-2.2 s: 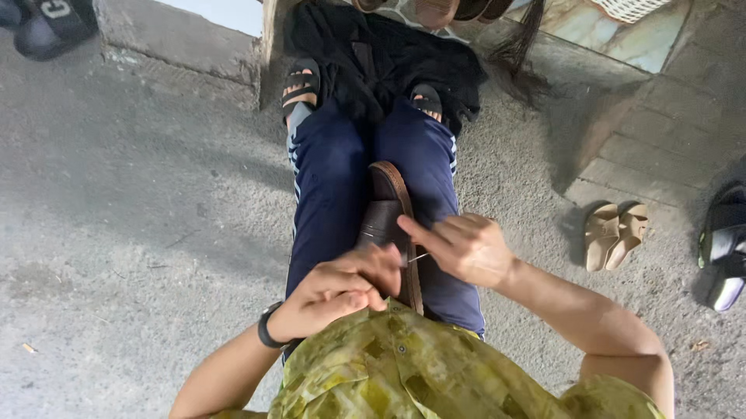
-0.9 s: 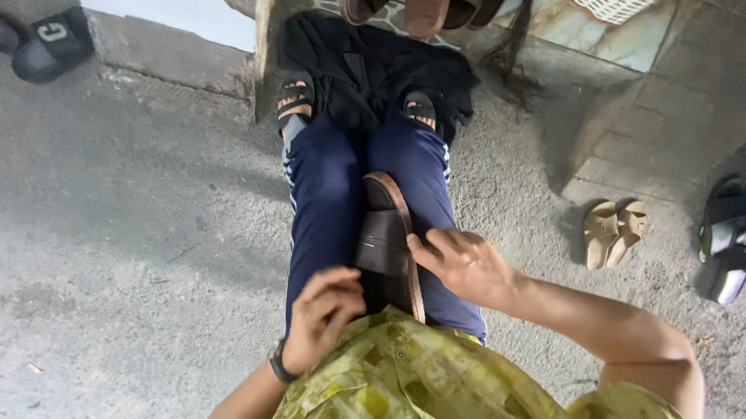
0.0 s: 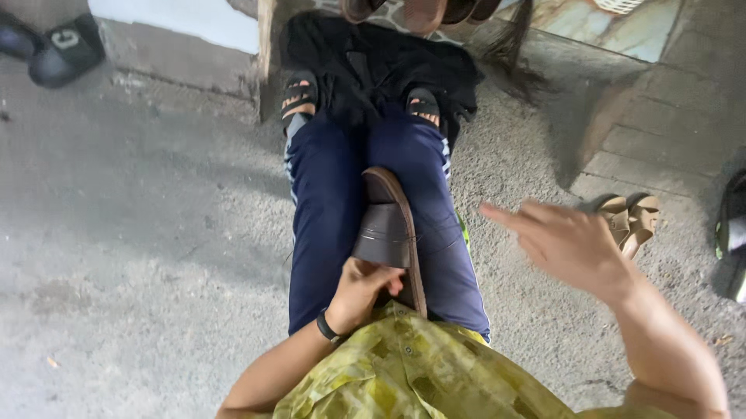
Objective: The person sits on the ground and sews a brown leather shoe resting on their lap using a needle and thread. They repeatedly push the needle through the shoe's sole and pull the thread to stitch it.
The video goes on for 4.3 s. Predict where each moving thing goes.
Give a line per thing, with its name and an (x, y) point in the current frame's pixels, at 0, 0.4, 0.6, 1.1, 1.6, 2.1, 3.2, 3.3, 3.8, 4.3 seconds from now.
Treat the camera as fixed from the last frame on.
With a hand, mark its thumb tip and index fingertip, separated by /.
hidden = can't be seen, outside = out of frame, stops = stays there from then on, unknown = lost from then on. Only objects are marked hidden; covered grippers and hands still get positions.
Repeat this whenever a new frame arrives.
wooden-handled sewing awl needle: (525, 227) (473, 245) (447, 263) (435, 255) (424, 246) (418, 266) hidden hidden hidden hidden
thin dark sewing thread: (449, 239) (427, 236) (431, 232) (283, 257) (357, 281) (363, 274) hidden hidden hidden hidden
left hand: (402, 269)/(398, 283) (372, 288)/(376, 278) (376, 284)/(380, 277) (225, 272)/(226, 256) (346, 291)/(349, 307) (340, 286)/(354, 303) (410, 254)/(407, 202) (405, 254)/(402, 203) (379, 296)/(389, 289) (390, 265)/(396, 254)
right hand: (519, 229)/(483, 209) (450, 249)/(446, 243) (428, 266)/(428, 246) (716, 222)/(720, 210) (431, 234)/(417, 225) (425, 235)/(403, 224) (422, 239)/(397, 229) (419, 237)/(398, 229) (424, 240)/(411, 228) (433, 239)/(416, 230)

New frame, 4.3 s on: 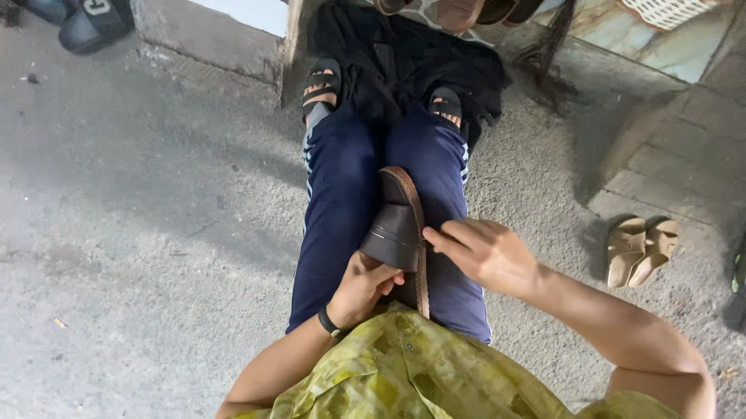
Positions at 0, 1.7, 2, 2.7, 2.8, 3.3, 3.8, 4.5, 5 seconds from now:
wooden-handled sewing awl needle: hidden (712, 129) (581, 206) (466, 229) (471, 251) (532, 238) (472, 252) (456, 252) (432, 258)
thin dark sewing thread: hidden (442, 229) (431, 236) (435, 240) (433, 243) (433, 243) (372, 272) (365, 277) (358, 283)
left hand: (396, 265)/(403, 254) (340, 271)/(339, 247) (414, 285)/(400, 219) (421, 286)/(404, 210) (421, 286)/(404, 210) (418, 282)/(397, 215) (364, 284)/(344, 292) (368, 273)/(348, 258) (344, 325)/(346, 335)
right hand: (443, 244)/(426, 234) (676, 124)/(677, 132) (556, 211)/(590, 174) (455, 227)/(454, 221) (454, 247)/(449, 245) (517, 238)/(519, 227) (444, 251)/(442, 242) (438, 258)/(437, 225) (436, 229)/(413, 220)

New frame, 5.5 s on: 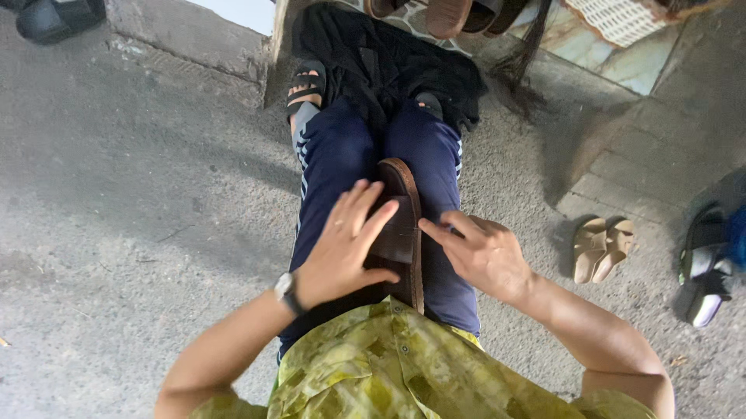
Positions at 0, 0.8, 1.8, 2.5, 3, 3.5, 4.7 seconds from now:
thin dark sewing thread: hidden hidden hidden (379, 268) (334, 251) hidden hidden
left hand: (401, 278)/(393, 198) (363, 299)/(373, 299) (396, 263)/(397, 262) (365, 290)/(374, 283) (232, 270)/(239, 237) (338, 268)/(348, 282) (426, 263)/(431, 192)
right hand: (445, 235)/(424, 226) (426, 236)/(421, 223) (502, 233)/(462, 224) (436, 242)/(433, 232) outside/(718, 209) (432, 227)/(408, 208) (431, 231)/(409, 220)

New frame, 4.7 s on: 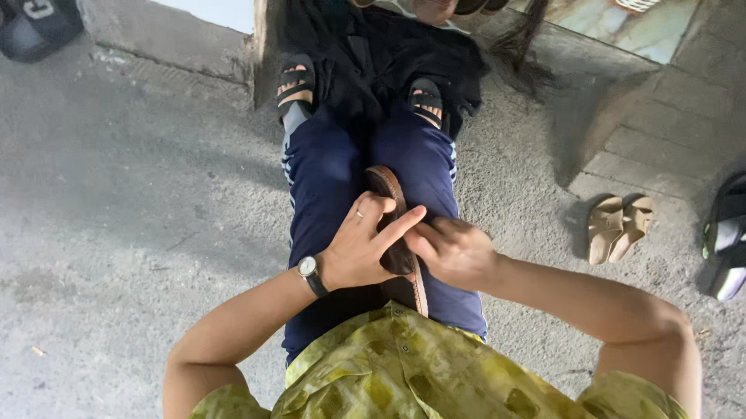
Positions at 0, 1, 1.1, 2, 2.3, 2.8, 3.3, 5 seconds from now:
dark brown leather slide sandal: (397, 244) (444, 230) (441, 237) (389, 226) (389, 226) (390, 224) (391, 240) (433, 265)
left hand: (422, 279)/(424, 209) (435, 360)/(406, 248) (425, 358)/(400, 258) (389, 251)/(391, 236) (395, 238)/(398, 249) (389, 245)/(397, 250) (363, 289)/(365, 276) (453, 225)/(448, 212)
right hand: (428, 243)/(405, 233) (481, 207)/(497, 190) (477, 214)/(491, 196) (429, 237)/(420, 227) (434, 232)/(419, 223) (495, 213)/(512, 240) (425, 308)/(416, 313) unknown

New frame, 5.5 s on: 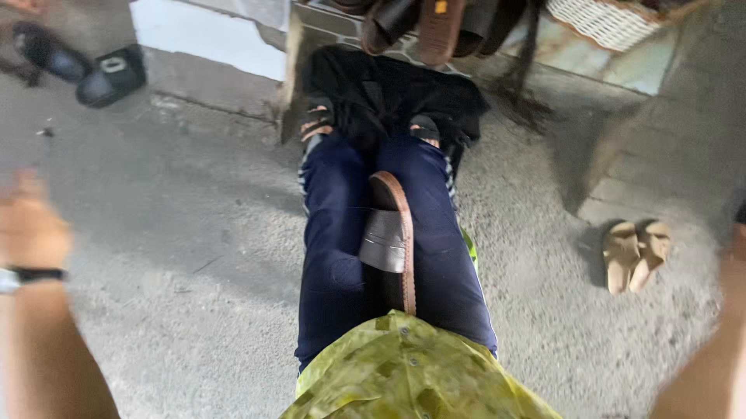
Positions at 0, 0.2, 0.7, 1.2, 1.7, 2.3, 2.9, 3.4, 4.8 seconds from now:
dark brown leather slide sandal: (389, 242) (389, 242) (359, 215) (362, 221) (378, 228) (378, 225) (377, 229) (378, 237) (377, 226)
wooden-handled sewing awl needle: hidden hidden (407, 246) (394, 224) hidden hidden hidden (433, 229) (692, 224)
thin dark sewing thread: (344, 208) (419, 222) hidden hidden hidden hidden hidden hidden (313, 198)
left hand: (109, 172)/(94, 160) (310, 218)/(300, 177) (373, 158)/(382, 181) (291, 112)/(279, 116) (393, 253)/(405, 203) (352, 200)/(341, 208) (367, 203)/(360, 192) (366, 215)/(373, 196) (259, 181)/(265, 164)
right hand: (725, 245)/(738, 226) (473, 226)/(467, 195) (402, 229)/(386, 210) (406, 233)/(388, 206) (427, 230)/(405, 218) (410, 235)/(405, 217) (404, 235)/(401, 219) (425, 238)/(406, 222) (645, 205)/(646, 203)

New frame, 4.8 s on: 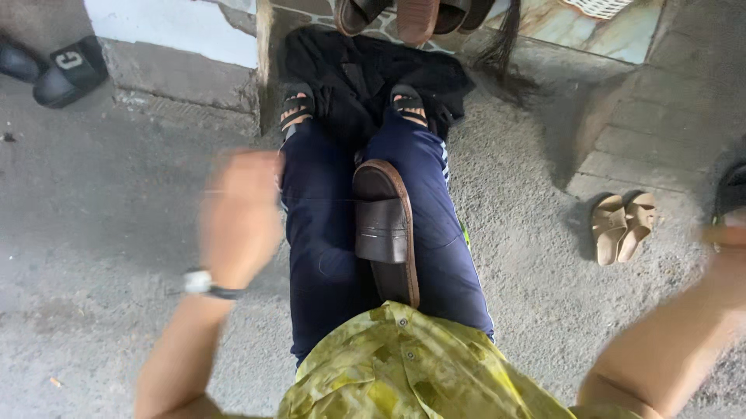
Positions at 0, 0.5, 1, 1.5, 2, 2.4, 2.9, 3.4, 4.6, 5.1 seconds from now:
wooden-handled sewing awl needle: (717, 235) (413, 250) (412, 229) hidden hidden hidden hidden hidden (404, 227) hidden
thin dark sewing thread: (321, 199) (397, 192) hidden hidden hidden hidden hidden hidden hidden hidden
left hand: (266, 184)/(272, 167) (370, 187)/(383, 207) (320, 185)/(318, 163) (403, 266)/(414, 211) (410, 263)/(417, 200) (360, 212)/(358, 216) (375, 205)/(373, 196) (371, 215)/(375, 205) (384, 281)/(395, 218) (410, 244)/(414, 207)
right hand: (667, 213)/(668, 210) (414, 226)/(397, 207) (430, 234)/(410, 218) (443, 234)/(412, 220) (423, 231)/(410, 220) (425, 236)/(415, 219) (422, 237)/(412, 222) (426, 239)/(413, 226) (430, 232)/(409, 225) (429, 236)/(414, 231)

